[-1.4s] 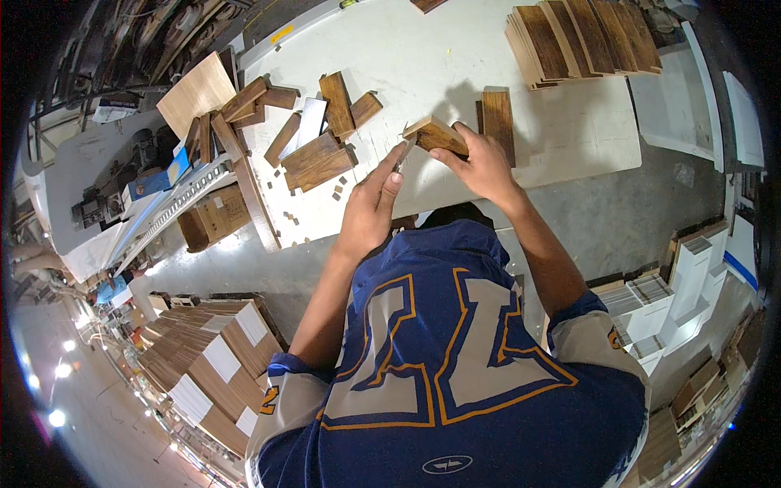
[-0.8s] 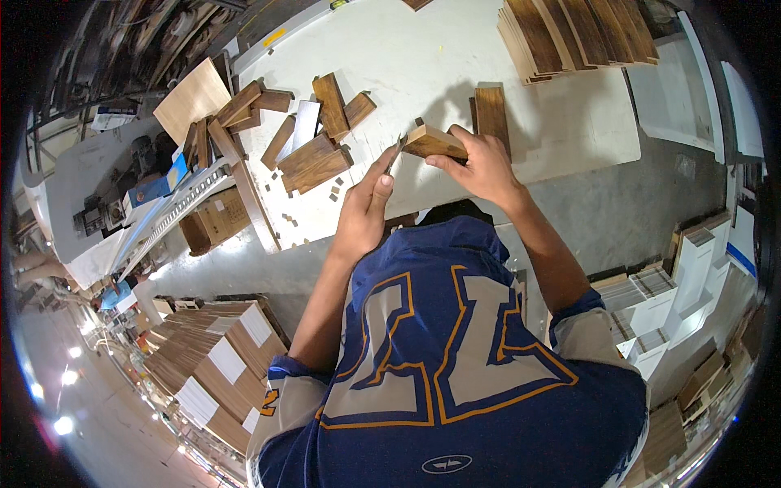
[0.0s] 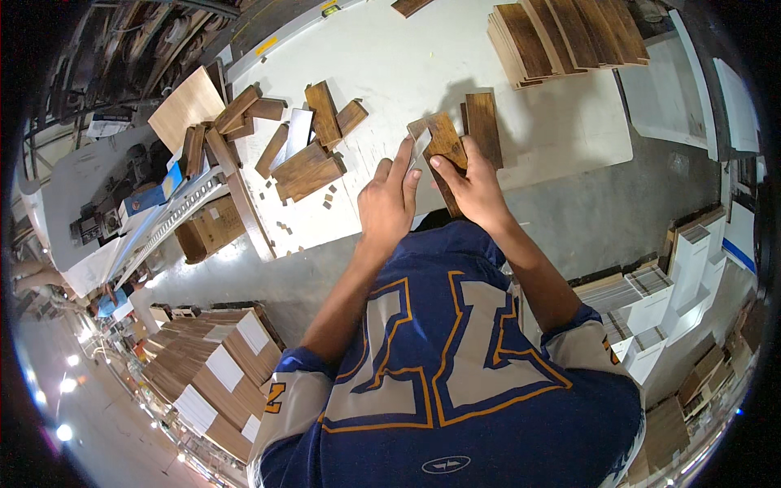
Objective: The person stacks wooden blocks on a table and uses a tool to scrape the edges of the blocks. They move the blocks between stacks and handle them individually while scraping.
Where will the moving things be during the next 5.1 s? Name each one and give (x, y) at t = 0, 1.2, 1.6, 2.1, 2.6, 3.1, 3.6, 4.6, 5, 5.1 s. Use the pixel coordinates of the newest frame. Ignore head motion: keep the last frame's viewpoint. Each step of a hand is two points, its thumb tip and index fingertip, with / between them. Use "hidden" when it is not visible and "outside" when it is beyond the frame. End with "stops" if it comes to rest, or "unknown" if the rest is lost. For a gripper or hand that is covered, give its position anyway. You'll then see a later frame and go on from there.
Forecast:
blue utility knife: (411, 159) (299, 156) (291, 169) (324, 190) (316, 188) (285, 170) (306, 207) (319, 217) (316, 205) (308, 207)
brown wooden block: (447, 156) (478, 121) (473, 135) stops
brown wooden block: (303, 166) (307, 164) (307, 158) (310, 187) (315, 192) (309, 190) (314, 182) (304, 213) (309, 194) (313, 187)
left hand: (415, 167)/(404, 137) (309, 172)/(293, 153) (304, 170)/(297, 171) (334, 190)/(332, 190) (318, 197)/(308, 167) (283, 177)/(287, 156) (303, 218)/(305, 180) (324, 195)/(346, 190) (328, 201)/(323, 175) (315, 209)/(311, 176)
right hand: (434, 159)/(443, 152) (460, 125)/(497, 99) (366, 172)/(385, 144) (340, 157)/(346, 157) (340, 165)/(355, 159) (347, 182)/(360, 169) (356, 175)/(366, 158) (361, 201)/(339, 181) (336, 176)/(345, 159) (338, 177)/(351, 160)

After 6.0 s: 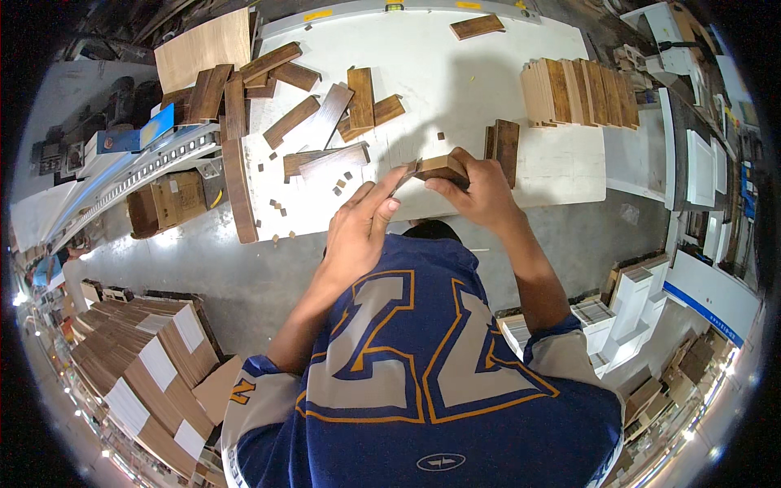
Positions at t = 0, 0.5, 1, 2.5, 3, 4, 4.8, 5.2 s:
blue utility knife: (397, 189) (388, 188) (385, 147) (370, 192) (339, 157) (387, 171) (371, 184) (375, 187)
brown wooden block: (442, 172) (460, 194) (454, 213) (517, 158) hidden hidden hidden hidden
dark brown wooden block: (333, 165) (333, 165) (333, 165) (388, 156) (520, 139) (517, 152) stops
golden brown wooden block: hidden hidden hidden (336, 164) (335, 159) (417, 161) (414, 156) (416, 166)
left hand: (396, 200)/(400, 170) (395, 195)/(393, 160) (388, 157)/(385, 129) (370, 158)/(387, 162) (358, 170)/(336, 150) (397, 174)/(388, 167) (377, 194)/(371, 162) (379, 195)/(378, 164)
right hand: (425, 184)/(446, 172) (443, 182)/(443, 175) (430, 203)/(436, 188) (402, 168)/(411, 133) (499, 139)/(528, 131) (399, 154)/(398, 149) (397, 171)/(419, 155) (398, 184)/(420, 162)

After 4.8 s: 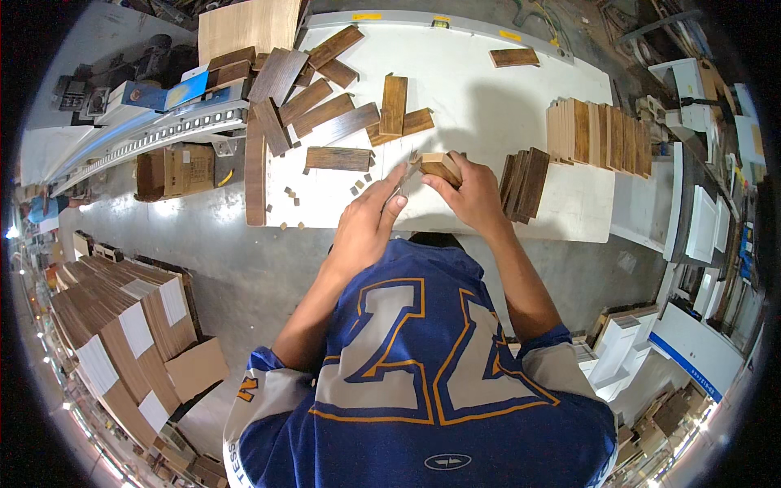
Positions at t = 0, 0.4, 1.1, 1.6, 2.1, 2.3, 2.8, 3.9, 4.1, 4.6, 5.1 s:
blue utility knife: (398, 187) (404, 190) (431, 191) (399, 146) (341, 153) (350, 153) (398, 169) (467, 186) (452, 189) (478, 189) (398, 154)
golden brown wooden block: (441, 168) (441, 179) (464, 198) (471, 215) (527, 182) stops
brown wooden block: (338, 159) (338, 159) (338, 159) (338, 159) (340, 158) (338, 157) (404, 172) (477, 173) (478, 178) (483, 200) (506, 196)
left hand: (402, 198)/(401, 166) (403, 199)/(407, 170) (423, 197)/(422, 164) (394, 152)/(385, 140) (347, 167)/(334, 150) (345, 174)/(341, 150) (411, 179)/(386, 170) (446, 195)/(442, 171) (427, 190)/(424, 171) (451, 203)/(455, 170) (389, 161)/(381, 149)
right hand: (422, 180)/(444, 169) (422, 192)/(444, 176) (454, 182)/(454, 173) (454, 200)/(479, 179) (517, 162)/(553, 155) (509, 158)/(548, 149) (424, 178)/(419, 160) (457, 185)/(470, 168) (457, 200)/(462, 183) (472, 185)/(469, 171) (489, 179)/(516, 167)

